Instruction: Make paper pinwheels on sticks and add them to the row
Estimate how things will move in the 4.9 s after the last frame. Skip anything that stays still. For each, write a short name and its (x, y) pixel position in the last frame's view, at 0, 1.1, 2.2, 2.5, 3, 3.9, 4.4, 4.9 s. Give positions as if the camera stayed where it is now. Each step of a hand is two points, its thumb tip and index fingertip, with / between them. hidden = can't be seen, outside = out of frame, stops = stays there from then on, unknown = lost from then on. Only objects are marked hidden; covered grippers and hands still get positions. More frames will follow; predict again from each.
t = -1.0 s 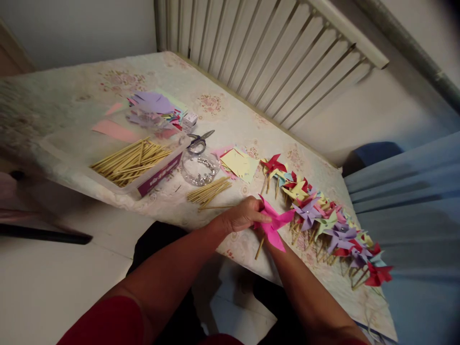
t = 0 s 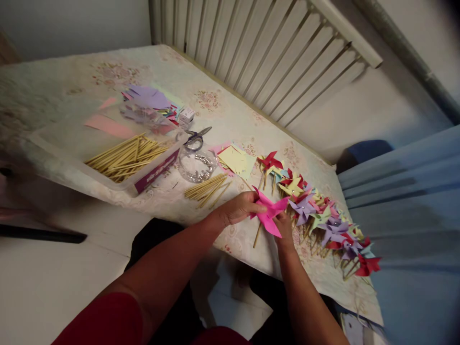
pink paper pinwheel on a stick: (269, 212) (264, 204) (265, 206) stops
thin wooden stick: (252, 190) (318, 209) (303, 195) (301, 196) stops
right hand: (271, 211)/(271, 212) (321, 210)/(319, 215) (311, 187)/(310, 195) (310, 185)/(308, 193) stops

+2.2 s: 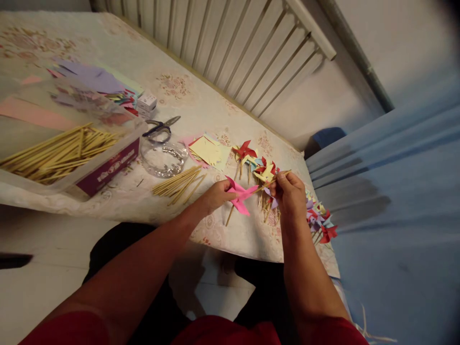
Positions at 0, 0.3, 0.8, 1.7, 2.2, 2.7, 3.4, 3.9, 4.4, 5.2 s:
pink paper pinwheel on a stick: (239, 196) (239, 198) (238, 198) (239, 198) (239, 198) (239, 198) (237, 194) (233, 189) stops
thin wooden stick: (272, 181) (270, 182) (269, 183) (269, 183) (268, 182) (268, 182) (278, 178) (272, 195) (265, 198) (262, 197)
left hand: (238, 196)/(239, 193) (240, 198)/(241, 195) (240, 199)/(240, 196) (240, 199)/(238, 197) (239, 199)/(240, 197) (240, 199)/(239, 197) (238, 196)/(239, 192) (234, 189)/(230, 188) (233, 187)/(226, 187) (234, 187)/(226, 188)
right hand: (278, 172)/(278, 180) (277, 171)/(277, 178) (280, 169)/(278, 177) (279, 168)/(278, 177) (277, 169)/(276, 177) (278, 168)/(277, 176) (296, 163)/(293, 172) (291, 192)/(289, 195) (276, 198)/(275, 200) (270, 197)/(270, 198)

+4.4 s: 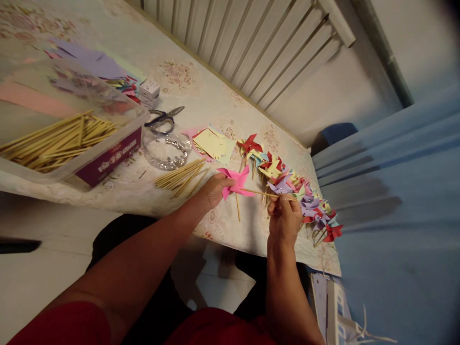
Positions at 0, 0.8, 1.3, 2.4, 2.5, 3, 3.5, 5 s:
pink paper pinwheel on a stick: (236, 183) (235, 183) (234, 183) (234, 180) (234, 180) (243, 178) stops
thin wooden stick: (270, 195) (268, 193) (269, 195) (265, 210) (263, 209) (271, 208) (273, 208) (268, 208)
left hand: (237, 182)/(230, 182) (238, 182)/(230, 183) (234, 182)/(227, 183) (235, 179)/(228, 179) (235, 180)/(228, 180) (236, 176)/(234, 177) (240, 179)/(237, 181) (242, 181)/(240, 182)
right hand: (282, 195)/(281, 197) (276, 193)/(276, 195) (284, 196)/(283, 198) (242, 208)/(241, 210) (240, 209)/(240, 211) (250, 206)/(250, 211) (252, 206)/(252, 211) (246, 207)/(247, 210)

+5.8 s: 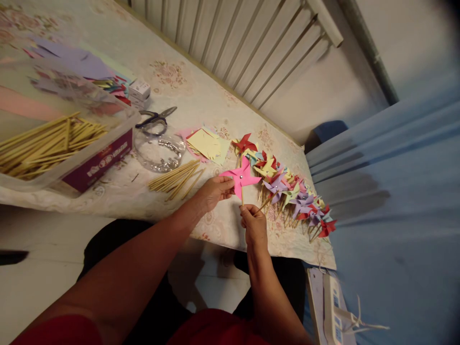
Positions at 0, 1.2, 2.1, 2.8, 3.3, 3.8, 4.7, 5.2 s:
pink paper pinwheel on a stick: (241, 177) (240, 177) (245, 177) (241, 173) (234, 166) (240, 155) (235, 153) (234, 152)
thin wooden stick: (263, 206) (261, 207) (268, 206) (261, 201) (253, 202) (246, 203) (230, 198) (229, 198)
left hand: (237, 182)/(236, 184) (238, 183)/(236, 185) (235, 183)/(231, 180) (237, 192)/(232, 190) (237, 192)/(232, 192) (236, 180)/(232, 184) (232, 176)/(227, 180) (233, 176)/(227, 179)

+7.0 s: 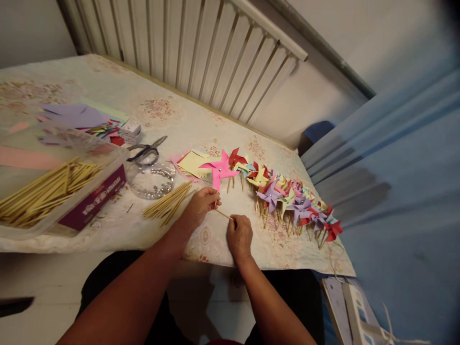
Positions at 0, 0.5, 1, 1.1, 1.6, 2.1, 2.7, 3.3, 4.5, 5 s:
pink paper pinwheel on a stick: (220, 170) (220, 170) (220, 169) (219, 168) (218, 169) (216, 168) (226, 174) (226, 178) (223, 178) (222, 178)
thin wooden stick: (225, 215) (225, 214) (223, 215) (222, 216) (215, 219) hidden hidden (183, 219) stops
right hand: (234, 220)/(230, 219) (234, 220)/(230, 219) (235, 222)/(229, 218) (235, 223)/(228, 219) (233, 223)/(224, 222) (222, 212)/(216, 203) (223, 209)/(219, 211) stops

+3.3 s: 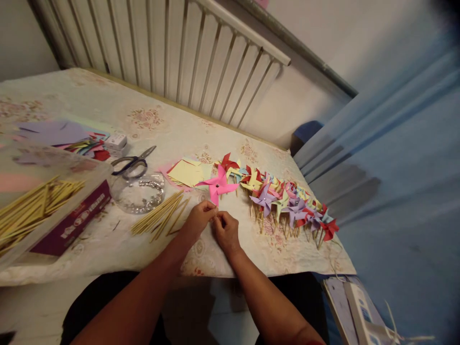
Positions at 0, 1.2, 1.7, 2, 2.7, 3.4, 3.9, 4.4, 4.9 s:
pink paper pinwheel on a stick: (218, 186) (214, 186) (214, 186) (213, 186) (213, 186) (236, 176) (245, 173) (242, 172) (240, 171)
right hand: (216, 217)/(212, 219) (215, 217)/(213, 221) (216, 216)/(214, 220) (216, 216)/(215, 221) (217, 216)/(216, 221) (235, 203)/(232, 207) (243, 196)/(238, 198) stops

